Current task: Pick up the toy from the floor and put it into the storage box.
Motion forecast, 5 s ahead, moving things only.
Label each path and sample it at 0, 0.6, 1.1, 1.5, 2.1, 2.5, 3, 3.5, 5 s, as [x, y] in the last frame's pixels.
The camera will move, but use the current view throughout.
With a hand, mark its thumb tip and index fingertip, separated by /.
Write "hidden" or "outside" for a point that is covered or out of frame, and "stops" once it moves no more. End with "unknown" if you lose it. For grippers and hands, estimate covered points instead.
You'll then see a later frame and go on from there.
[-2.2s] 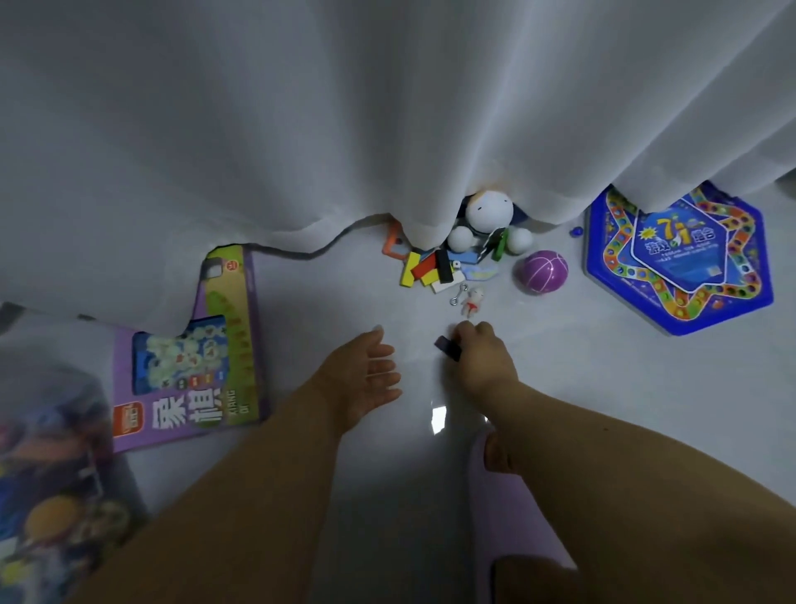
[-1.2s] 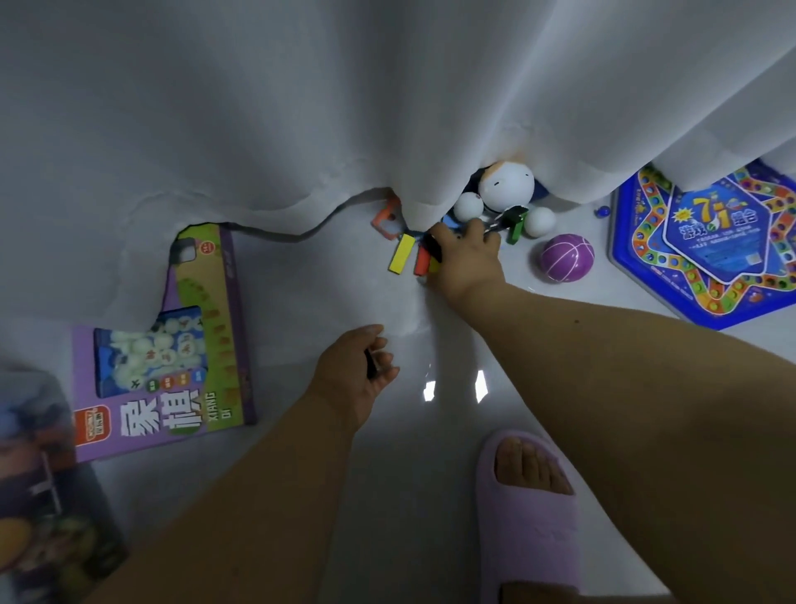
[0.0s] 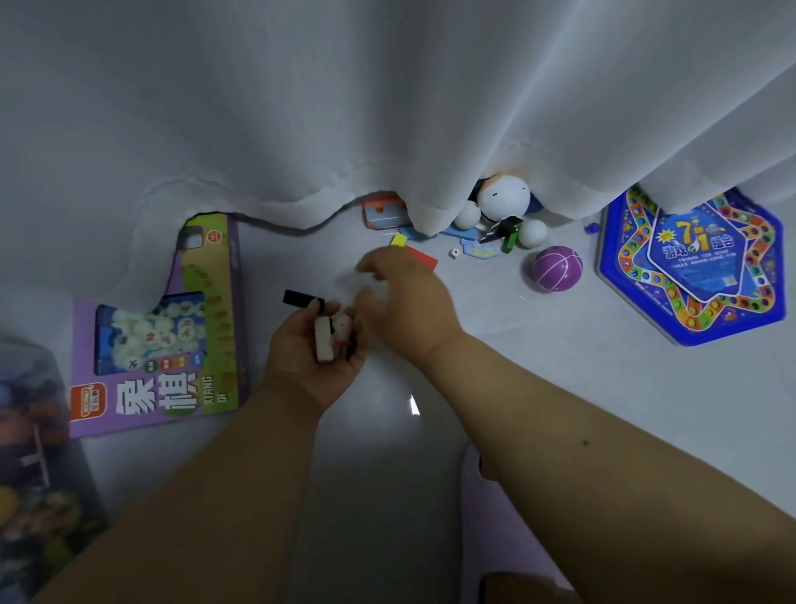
yellow domino block: hidden [398, 294] [344, 332] [129, 414] hidden hidden hidden hidden hidden
red domino block: [422, 258] [404, 260] hidden hidden hidden hidden hidden hidden hidden
black domino block: [302, 300] [314, 322] [281, 327] [79, 340] hidden hidden hidden hidden hidden
white domino block: [323, 338] [329, 367] [309, 369] hidden hidden hidden hidden hidden hidden
small white and red figurine: [342, 330] [345, 365] [323, 368] [158, 398] hidden hidden hidden hidden hidden
metal keychain clasp: [455, 295] [455, 295] [455, 295] [455, 295] [455, 295] [455, 295] [455, 295] [453, 304] [379, 356]
flat black and white toy piece: [499, 230] [499, 230] [499, 230] [499, 230] [499, 230] [499, 230] [499, 230] [499, 230] [446, 259]
left hand: [325, 303]/[338, 308] [340, 334]/[351, 345] [322, 342]/[327, 349] [155, 359]/[178, 367] outside outside [288, 348]/[289, 370] [370, 343]/[373, 351] [374, 310]/[400, 324]
right hand: [364, 285]/[361, 263] [400, 293]/[407, 272] [338, 312]/[342, 312] [133, 364]/[129, 358] outside outside [458, 376]/[455, 388] [447, 317]/[457, 305] [455, 269]/[447, 254]

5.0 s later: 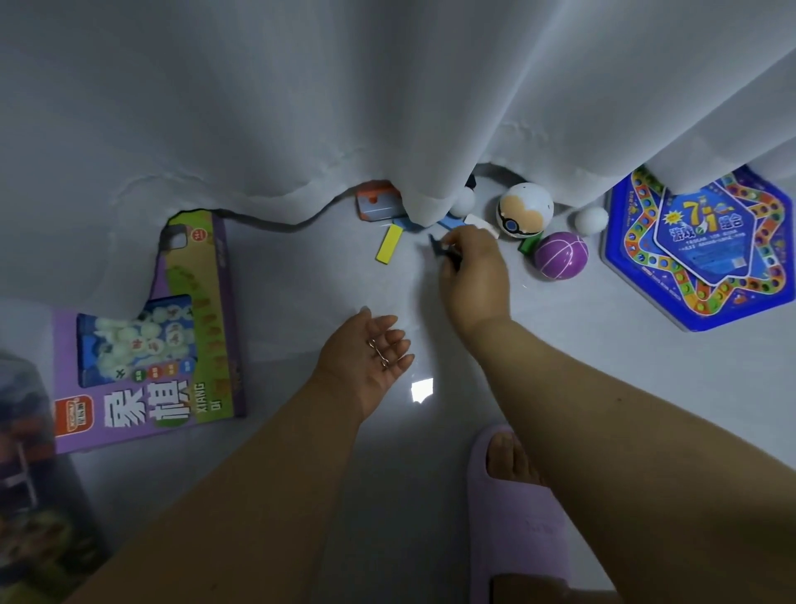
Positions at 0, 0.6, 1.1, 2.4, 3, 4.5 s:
purple mini basketball: [560, 255] [556, 246] [385, 316] [355, 337] [347, 346] outside
flat black and white toy piece: [445, 250] [372, 341] [370, 364] [345, 388] [338, 397] hidden
green domino block: [529, 244] [529, 244] [529, 244] hidden [455, 291] hidden
light blue domino block: [450, 223] [450, 223] [450, 223] [446, 270] [436, 275] outside
left hand: [372, 307]/[399, 321] [363, 303]/[375, 316] [370, 272]/[413, 313] [331, 305]/[384, 341] [322, 316]/[375, 348] unknown
right hand: [455, 261]/[446, 245] [536, 252]/[576, 223] [396, 286]/[394, 283] [441, 299]/[473, 275] [456, 290]/[476, 278] outside

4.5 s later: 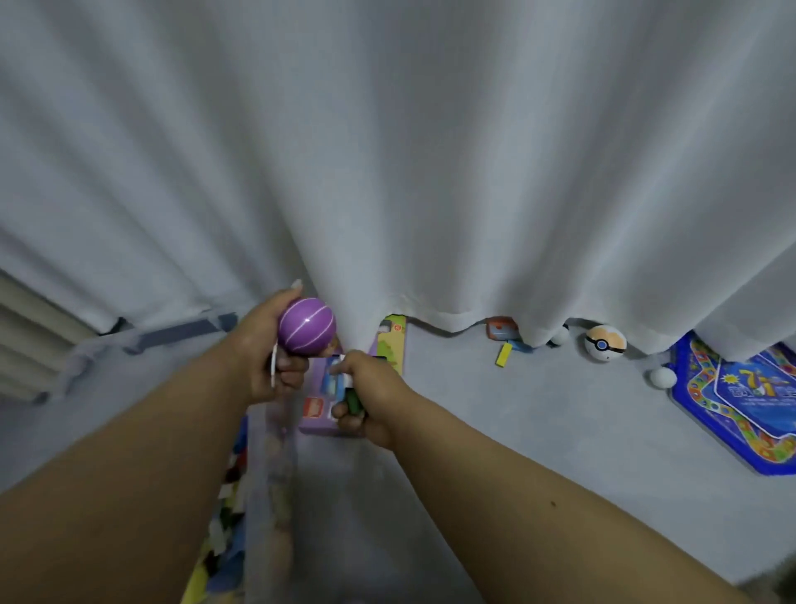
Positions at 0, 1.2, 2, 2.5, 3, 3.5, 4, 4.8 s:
white ping-pong ball: [560, 335] [560, 335] [560, 335] [560, 335] [560, 335] [560, 335] [560, 335] [472, 454]
orange and gray flat toy: [502, 329] [502, 329] [519, 328] [516, 336] [522, 362] [492, 400] [448, 438] [447, 444]
yellow domino block: [504, 355] [504, 355] hidden hidden hidden hidden hidden [474, 475]
light blue domino block: [517, 348] [517, 348] [517, 348] [517, 348] [530, 373] [501, 414] [462, 451] [473, 490]
small blue marble: hidden hidden hidden hidden hidden [586, 416] [412, 338] [412, 338]
left hand: [300, 285]/[328, 347] [525, 363]/[515, 357] [523, 339]/[521, 316] [516, 357]/[516, 325] [527, 378]/[524, 348] [500, 428]/[494, 394] [463, 467]/[453, 430] [464, 458]/[445, 433]
right hand: [339, 373]/[336, 377] [625, 382]/[627, 387] [648, 365]/[658, 360] [649, 363]/[656, 364] [637, 389]/[648, 382] [598, 409]/[595, 416] [534, 433]/[545, 414] [471, 462]/[463, 431]

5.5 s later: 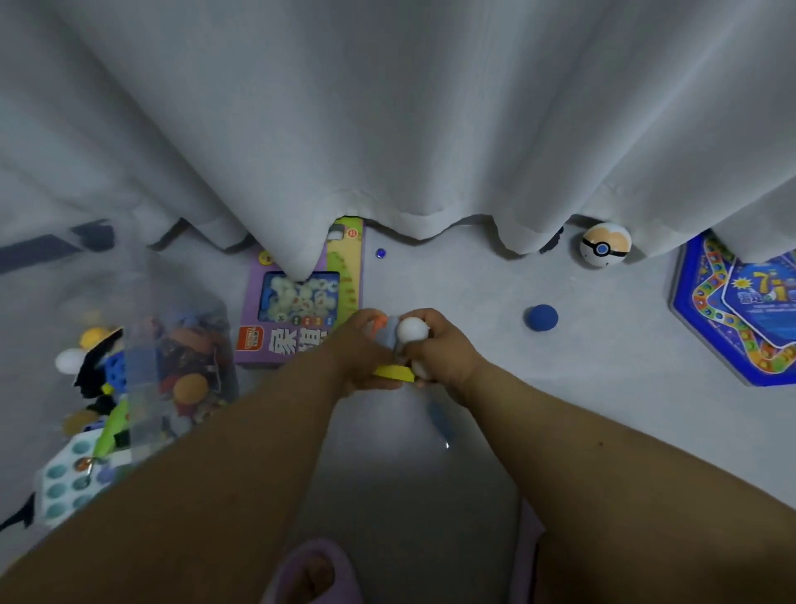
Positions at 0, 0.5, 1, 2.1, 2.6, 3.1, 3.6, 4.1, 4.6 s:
white and orange Poke Ball: [606, 244] [606, 244] [606, 244] [606, 244] [606, 244] [595, 240] [535, 263] [457, 285] [510, 261]
white ping-pong ball: [412, 331] [100, 369] hidden hidden hidden hidden hidden hidden hidden
white ping-pong ball: [420, 367] [2, 368] hidden hidden hidden hidden hidden hidden hidden
orange and gray flat toy: [384, 329] outside hidden hidden hidden hidden hidden hidden hidden
yellow domino block: [394, 372] outside hidden hidden hidden hidden hidden hidden hidden
light blue domino block: [440, 421] hidden hidden [452, 362] hidden hidden hidden [443, 306] [436, 299]
dark blue round toy: [541, 318] [541, 318] [541, 318] [495, 328] hidden hidden hidden hidden hidden
flat green and gray cutout: [552, 240] [552, 240] [552, 240] [552, 240] [552, 240] [552, 240] [552, 240] [552, 240] [532, 257]
left hand: [399, 360]/[392, 320] outside/[13, 320] [156, 306]/[176, 286] [447, 365]/[443, 356] [390, 249]/[382, 228] [383, 250]/[369, 236] [395, 242]/[388, 239] [455, 247]/[480, 275] [518, 227]/[537, 247]
right hand: [401, 358]/[398, 327] outside/[3, 343] [305, 307]/[305, 326] [488, 329]/[495, 314] [524, 303]/[534, 312] [578, 245]/[609, 227] [517, 267]/[548, 241] [453, 280]/[465, 256] [530, 250]/[541, 225]

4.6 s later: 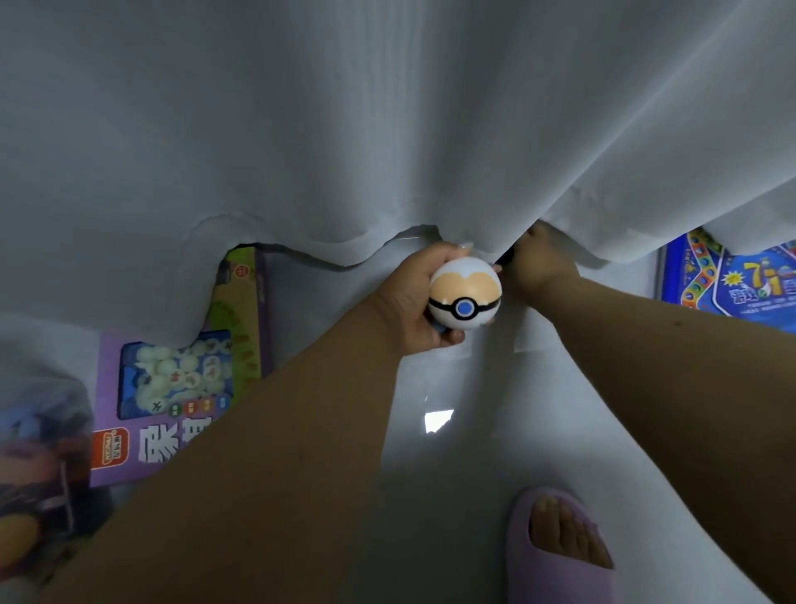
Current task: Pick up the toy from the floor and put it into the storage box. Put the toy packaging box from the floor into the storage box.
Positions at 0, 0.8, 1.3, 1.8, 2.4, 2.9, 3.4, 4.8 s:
white and orange Poke Ball: [464, 293] [357, 296] [372, 352] [368, 363] [266, 338] outside outside outside
purple and green chess packaging box: [184, 371] [184, 371] [184, 371] [184, 371] [184, 371] [184, 371] [184, 371] [249, 410]
light blue domino block: [371, 357] [350, 345] [355, 397] [351, 409] [182, 444] hidden hidden hidden
dark blue round toy: hidden hidden hidden hidden [348, 375] outside outside outside
black domino block: hidden [440, 334] [435, 332] [437, 324] [348, 318] outside hidden hidden
flat green and gray cutout: [489, 276] [458, 308] hidden hidden [311, 371] hidden hidden hidden
left hand: [469, 251]/[497, 273] [344, 259]/[371, 281] [359, 318]/[373, 340] [354, 329]/[368, 353] [189, 315]/[230, 345] unknown
right hand: [488, 263]/[499, 228] [470, 333]/[477, 315] [430, 344]/[456, 303] [447, 327]/[446, 313] [308, 357]/[315, 364] unknown

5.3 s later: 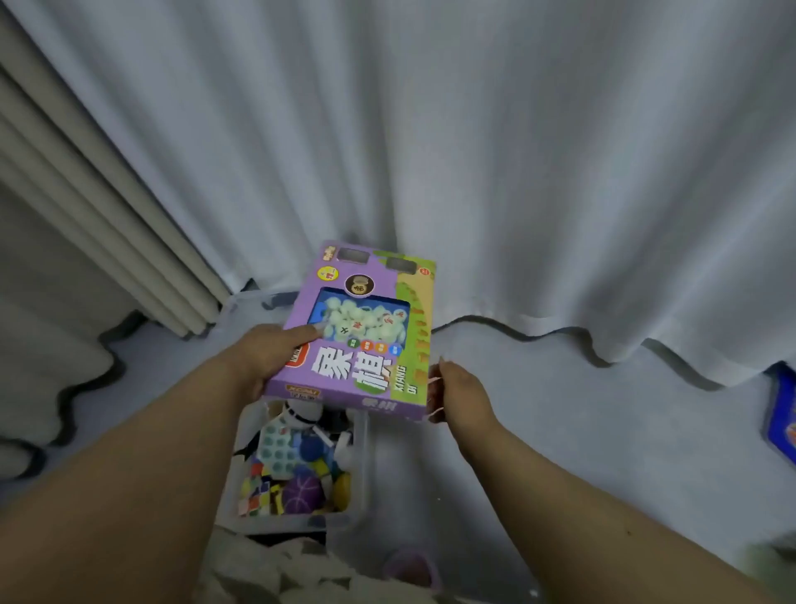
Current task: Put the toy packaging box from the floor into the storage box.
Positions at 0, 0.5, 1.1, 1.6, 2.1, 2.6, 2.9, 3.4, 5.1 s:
purple and green chess packaging box: [361, 328] [285, 374] [350, 370] [433, 350] stops
blue hexagonal game box: [784, 413] [784, 413] [784, 413] [784, 413] [784, 413] outside outside [768, 464] [764, 449]
clear plastic storage box: [296, 423] [296, 423] [350, 406] [406, 397] [400, 358] stops
small yellow ball: hidden hidden hidden hidden hidden hidden hidden [683, 351] [612, 359]
left hand: [326, 334]/[317, 347] [254, 372]/[241, 393] [293, 379]/[253, 373] [478, 362]/[473, 342] [676, 390]/[665, 364] [738, 428]/[736, 434] [703, 418]/[707, 425] [654, 408]/[656, 409] [604, 370]/[604, 359]
right hand: [441, 366]/[424, 384] [348, 439]/[369, 432] [411, 417]/[421, 428] [479, 428]/[479, 442] [721, 409]/[720, 419] [786, 455]/outside [754, 460]/[786, 444] [677, 468]/[684, 463] [615, 352]/[613, 347]

